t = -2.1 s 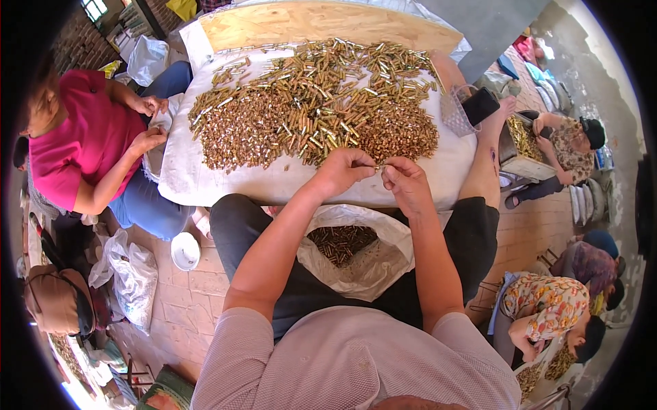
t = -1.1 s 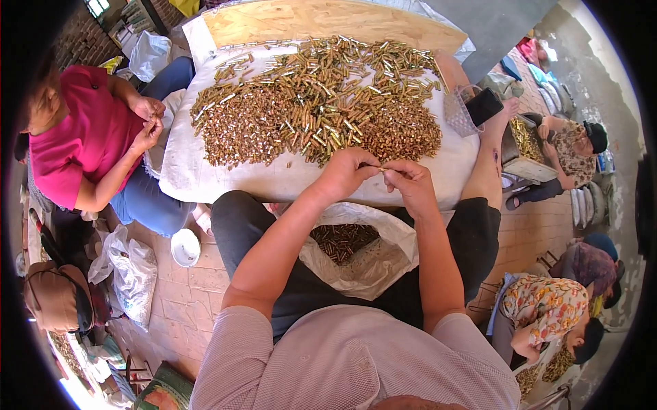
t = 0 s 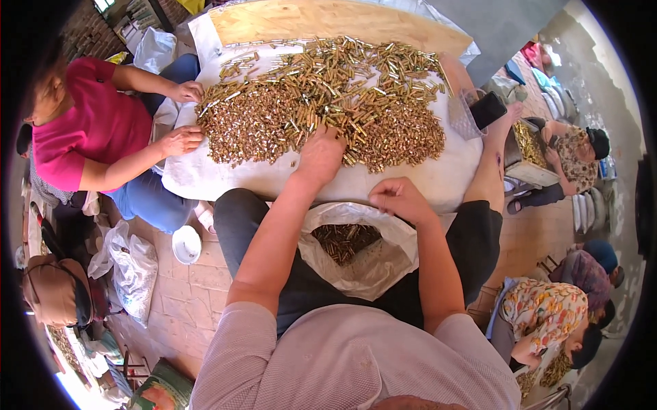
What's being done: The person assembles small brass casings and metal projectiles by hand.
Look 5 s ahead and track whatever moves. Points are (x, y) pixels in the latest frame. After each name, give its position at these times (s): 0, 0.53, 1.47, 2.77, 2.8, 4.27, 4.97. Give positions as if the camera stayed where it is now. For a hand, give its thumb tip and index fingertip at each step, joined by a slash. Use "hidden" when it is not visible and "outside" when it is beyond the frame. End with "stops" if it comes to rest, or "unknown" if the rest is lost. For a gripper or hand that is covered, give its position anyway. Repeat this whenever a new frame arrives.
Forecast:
brass casing: hidden hidden (379, 165) (392, 171) (393, 170) hidden hidden
left hand: (335, 152)/(338, 147) (351, 151)/(350, 146) (375, 158)/(375, 155) (383, 162)/(384, 163) (383, 162)/(384, 163) (348, 161)/(348, 160) (371, 167)/(373, 163)
right hand: (374, 200)/(374, 200) (386, 175)/(386, 170) (389, 169)/(388, 165) (401, 168)/(402, 169) (401, 168)/(402, 169) (379, 175)/(381, 172) (390, 165)/(386, 164)

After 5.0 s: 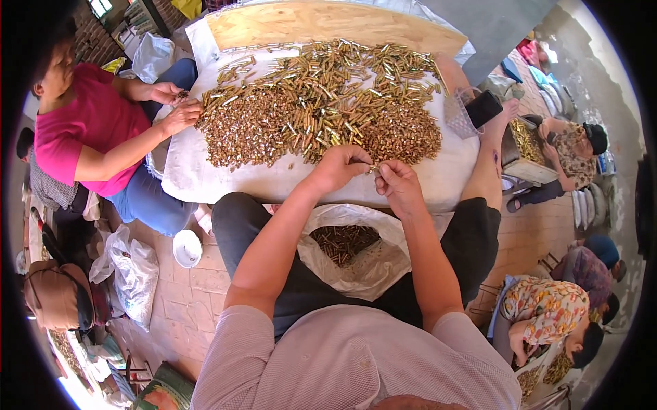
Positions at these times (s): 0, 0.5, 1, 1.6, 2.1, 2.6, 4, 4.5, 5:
brass casing: (373, 167) (376, 168) (385, 173) (384, 171) hidden hidden hidden hidden hidden
left hand: (367, 168)/(369, 164) (372, 168)/(374, 166) (378, 170)/(380, 169) (380, 171)/(380, 170) (353, 153)/(350, 151) (314, 147)/(312, 146) (369, 160)/(367, 155) (370, 161)/(367, 158) (375, 162)/(372, 160)
right hand: (386, 165)/(381, 165) (387, 167)/(385, 166) (393, 168)/(388, 169) (390, 169)/(391, 172) (380, 184)/(381, 186) (370, 176)/(372, 172) (384, 160)/(380, 165) (386, 161)/(384, 167) (394, 161)/(389, 165)

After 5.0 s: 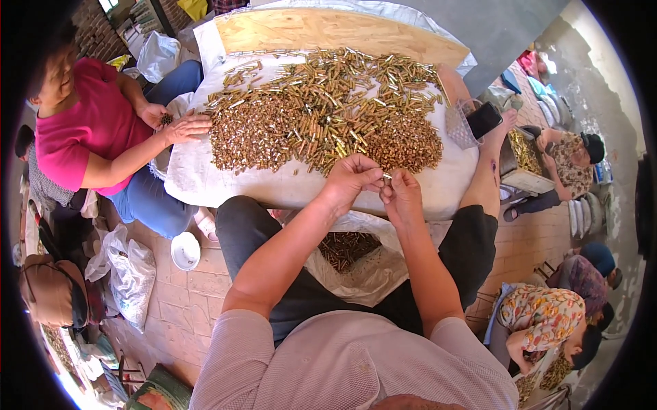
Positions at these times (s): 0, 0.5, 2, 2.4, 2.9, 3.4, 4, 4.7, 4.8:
left hand: (378, 170)/(375, 168) (380, 171)/(378, 170) (381, 171)/(379, 170) (317, 155)/(313, 151) (307, 159)/(308, 159) (327, 159)/(326, 153) (356, 177)/(359, 172) (365, 182)/(368, 178) (365, 182)/(369, 180)
right hand: (396, 169)/(392, 173) (398, 171)/(396, 176) (396, 172)/(391, 169) (365, 208)/(364, 209) (349, 184)/(349, 180) (343, 184)/(342, 181) (374, 174)/(373, 170) (380, 185)/(377, 182) (383, 184)/(380, 181)

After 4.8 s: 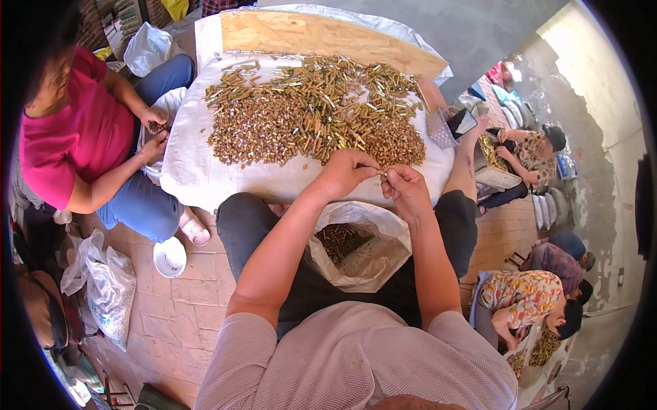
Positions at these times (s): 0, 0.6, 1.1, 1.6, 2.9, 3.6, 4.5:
left hand: (374, 173)/(376, 171) (375, 172)/(376, 173) (328, 163)/(327, 160) (327, 168)/(327, 167) (363, 177)/(367, 172) (372, 181)/(374, 179) (325, 159)/(325, 156)
right hand: (391, 174)/(387, 171) (390, 178)/(389, 177) (352, 176)/(353, 174) (351, 174)/(354, 172) (382, 172)/(379, 172) (386, 175)/(383, 175) (351, 173)/(347, 168)

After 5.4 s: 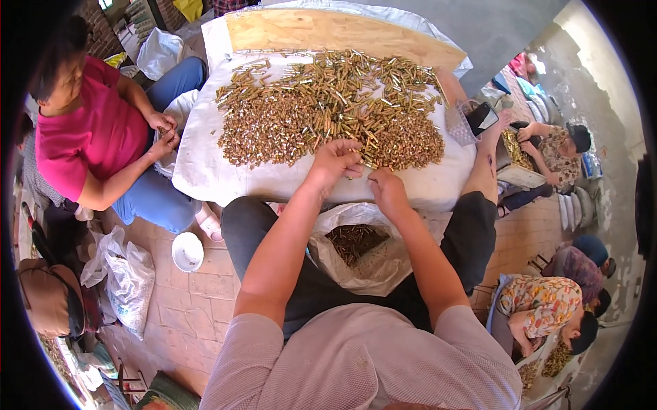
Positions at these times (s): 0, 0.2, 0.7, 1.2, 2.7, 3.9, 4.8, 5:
brass casing: (366, 164) (372, 165) (377, 170) (381, 172) (386, 176) hidden hidden hidden
left hand: (358, 153)/(359, 148) (363, 156)/(363, 154) (372, 163)/(370, 163) (374, 167)/(373, 165) (379, 169)/(378, 169) (340, 150)/(338, 146) (354, 155)/(354, 153) (365, 161)/(365, 159)
right hand: (372, 182)/(372, 179) (376, 177)/(377, 178) (388, 169)/(385, 168) (390, 168)/(387, 169) (396, 168)/(391, 171) (343, 178)/(346, 174) (378, 158)/(376, 159) (384, 157)/(381, 157)

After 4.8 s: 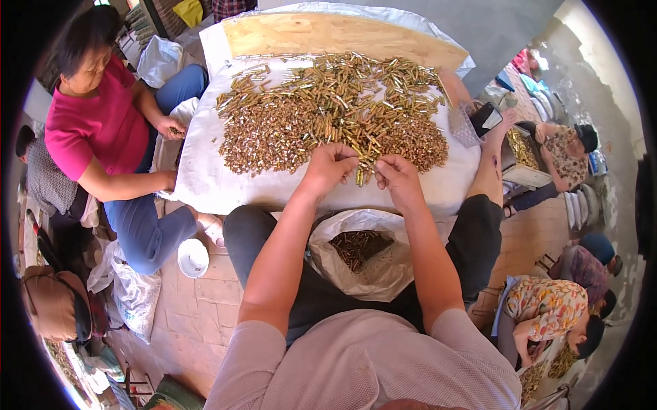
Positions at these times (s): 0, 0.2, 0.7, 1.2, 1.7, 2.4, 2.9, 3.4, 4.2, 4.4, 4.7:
brass casing: (362, 160) (373, 164) (378, 169) (381, 172) (389, 174) hidden hidden hidden hidden hidden hidden
brass casing: hidden hidden hidden hidden hidden hidden hidden (356, 162) (380, 174) stops
left hand: (356, 161)/(356, 159) (366, 166)/(367, 165) (371, 169)/(372, 168) (374, 171)/(375, 169) (381, 173)/(383, 170) (342, 168)/(341, 165) (350, 177)/(346, 172) (353, 162)/(353, 153) (374, 169)/(375, 167) stops
right hand: (380, 163)/(378, 164) (387, 163)/(383, 162) (388, 166)/(385, 166) (391, 167)/(386, 168) (398, 170)/(394, 166) (386, 205)/(387, 206) (387, 180)/(391, 178) stops

